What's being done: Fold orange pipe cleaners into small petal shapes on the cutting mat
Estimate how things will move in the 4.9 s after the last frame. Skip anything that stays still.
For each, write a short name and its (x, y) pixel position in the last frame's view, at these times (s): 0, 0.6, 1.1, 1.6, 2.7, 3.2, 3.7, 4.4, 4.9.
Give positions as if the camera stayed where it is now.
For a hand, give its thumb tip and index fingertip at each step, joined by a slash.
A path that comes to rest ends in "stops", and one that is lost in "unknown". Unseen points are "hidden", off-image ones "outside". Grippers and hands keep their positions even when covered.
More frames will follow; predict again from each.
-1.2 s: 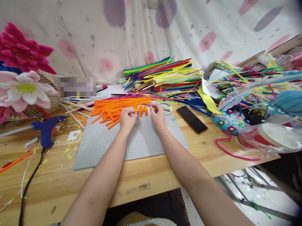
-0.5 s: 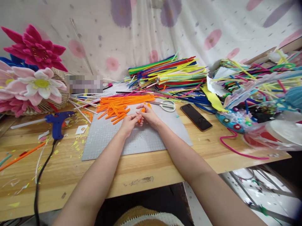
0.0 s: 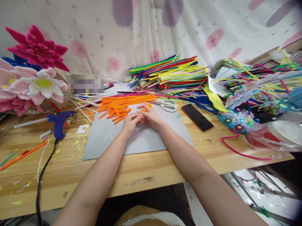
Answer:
small folded orange pipe-cleaner petal: (142, 116) (141, 116) (140, 117) (136, 108) (141, 107) stops
left hand: (143, 116)/(143, 118) (141, 114)/(141, 117) (141, 114)/(141, 117) (140, 112)/(140, 112) (143, 109)/(141, 110) (142, 110)/(140, 111) (140, 111)/(138, 111) (120, 118)/(118, 113) (120, 115)/(118, 112)
right hand: (136, 111)/(138, 109) (138, 112)/(140, 107) (137, 112)/(139, 107) (160, 98)/(157, 102) (149, 110)/(150, 112) (150, 111)/(151, 112) (151, 110)/(153, 108) (138, 116)/(136, 119) (135, 117)/(137, 122)

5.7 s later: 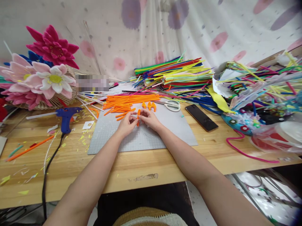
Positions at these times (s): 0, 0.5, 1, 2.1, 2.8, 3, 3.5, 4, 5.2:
short orange pipe cleaner: (138, 117) (137, 118) (136, 115) (142, 118) (142, 117) (144, 111) (139, 116) (135, 122) (130, 115)
short orange pipe cleaner: hidden (132, 111) (128, 112) (138, 117) (137, 116) (136, 116) (136, 118) (132, 120) (129, 114)
left hand: (139, 120)/(137, 115) (134, 117)/(131, 113) (128, 112)/(126, 110) (140, 119)/(140, 120) (139, 119)/(136, 116) (139, 119)/(135, 115) (138, 122)/(137, 116) (129, 112)/(127, 112) (126, 107)/(130, 110)
right hand: (138, 116)/(138, 115) (141, 116)/(140, 111) (138, 117)/(137, 117) (138, 115)/(140, 116) (140, 110)/(142, 111) (146, 105)/(148, 107) (138, 113)/(141, 114) (135, 121)/(135, 123) (134, 118)/(134, 122)

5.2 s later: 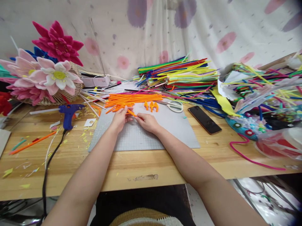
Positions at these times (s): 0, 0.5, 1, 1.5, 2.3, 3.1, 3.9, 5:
short orange pipe cleaner: (132, 114) (128, 113) (130, 114) (129, 114) (136, 121) (143, 109) (141, 114) (146, 119)
short orange pipe cleaner: (131, 113) (126, 112) (129, 113) (128, 113) (120, 122) stops
left hand: (129, 106)/(133, 109) (115, 102)/(120, 105) (123, 103)/(128, 108) (123, 105)/(126, 108) (111, 104)/(111, 103) (141, 117)/(138, 115) (146, 121)/(145, 120) (147, 123)/(147, 121)
right hand: (136, 118)/(136, 121) (133, 119)/(134, 123) (134, 118)/(134, 120) (133, 119)/(134, 122) (145, 109)/(145, 104) (145, 113)/(147, 113) (142, 115)/(144, 116) (147, 109)/(145, 112)

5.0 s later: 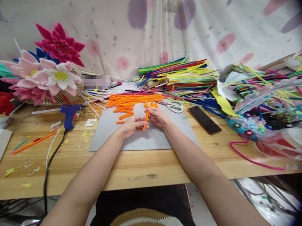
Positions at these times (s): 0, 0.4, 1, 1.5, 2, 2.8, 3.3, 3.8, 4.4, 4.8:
short orange pipe cleaner: (146, 119) (147, 117) (144, 115) (147, 116) (148, 115) (144, 114) (144, 116) (141, 123) (137, 119) (135, 118)
short orange pipe cleaner: (121, 122) (121, 122) (121, 122) (137, 122) (132, 114) (140, 121) (141, 123) (141, 125) (138, 122) (137, 121)
left hand: (147, 123)/(147, 121) (149, 124)/(146, 116) (145, 120)/(142, 114) (134, 122)/(135, 122) (134, 113)/(131, 111) (142, 119)/(140, 116) (143, 121)/(141, 118) (141, 115)/(139, 111) (130, 105)/(129, 107) (128, 103)/(126, 107)
right hand: (147, 110)/(145, 112) (148, 108)/(150, 110) (143, 111)/(145, 112) (147, 109)/(149, 104) (147, 110)/(147, 105) (145, 110)/(147, 106) (145, 110)/(147, 106) (139, 117)/(138, 109) (136, 119)/(138, 118) (133, 117)/(137, 119)

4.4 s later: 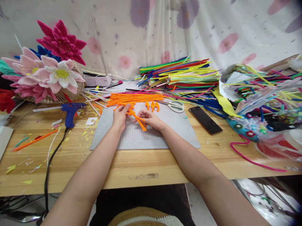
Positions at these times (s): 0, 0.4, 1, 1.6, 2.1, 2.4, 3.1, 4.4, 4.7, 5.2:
short orange pipe cleaner: (138, 119) (136, 117) (131, 114) (128, 114) (126, 114) (128, 113) (131, 114) (136, 116) stops
short orange pipe cleaner: (139, 121) (138, 120) (132, 119) (127, 120) (125, 120) (127, 119) (132, 117) (136, 116) stops
left hand: (131, 104)/(130, 106) (129, 102)/(127, 106) (126, 102)/(126, 104) (121, 101)/(122, 105) (118, 103)/(120, 104) (120, 102)/(122, 103) (132, 108)/(133, 107) (139, 113)/(137, 113) (137, 111)/(134, 112) (137, 110)/(134, 111)
right hand: (137, 119)/(139, 118) (135, 117)/(138, 118) (134, 119)/(138, 122) (132, 121)/(136, 124) (129, 121)/(135, 125) (131, 120)/(135, 124) (134, 117)/(135, 120) (140, 112)/(141, 114) (138, 114)/(139, 116) (134, 118)/(138, 118)

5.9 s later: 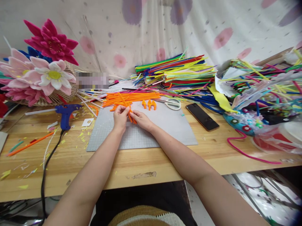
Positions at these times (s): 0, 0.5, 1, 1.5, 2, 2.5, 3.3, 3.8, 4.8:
short orange pipe cleaner: (130, 116) (129, 113) (133, 114) (136, 117) (135, 117) (134, 117) (135, 114) stops
short orange pipe cleaner: (129, 114) (128, 112) (132, 113) (135, 118) (134, 119) (133, 119) (134, 116) stops
left hand: (131, 107)/(127, 110) (129, 106)/(125, 110) (133, 106)/(131, 109) (139, 114)/(138, 114) (139, 113)/(139, 114) (136, 113)/(137, 115) (136, 116)/(135, 112) (136, 114)/(136, 113) (138, 114)/(139, 114)
right hand: (130, 113)/(131, 118) (128, 113)/(130, 118) (130, 112)/(132, 119) (139, 109)/(140, 109) (137, 107)/(138, 109) (136, 108)/(140, 111) (137, 112)/(138, 111) (136, 111)/(137, 111) (139, 111)/(142, 111)

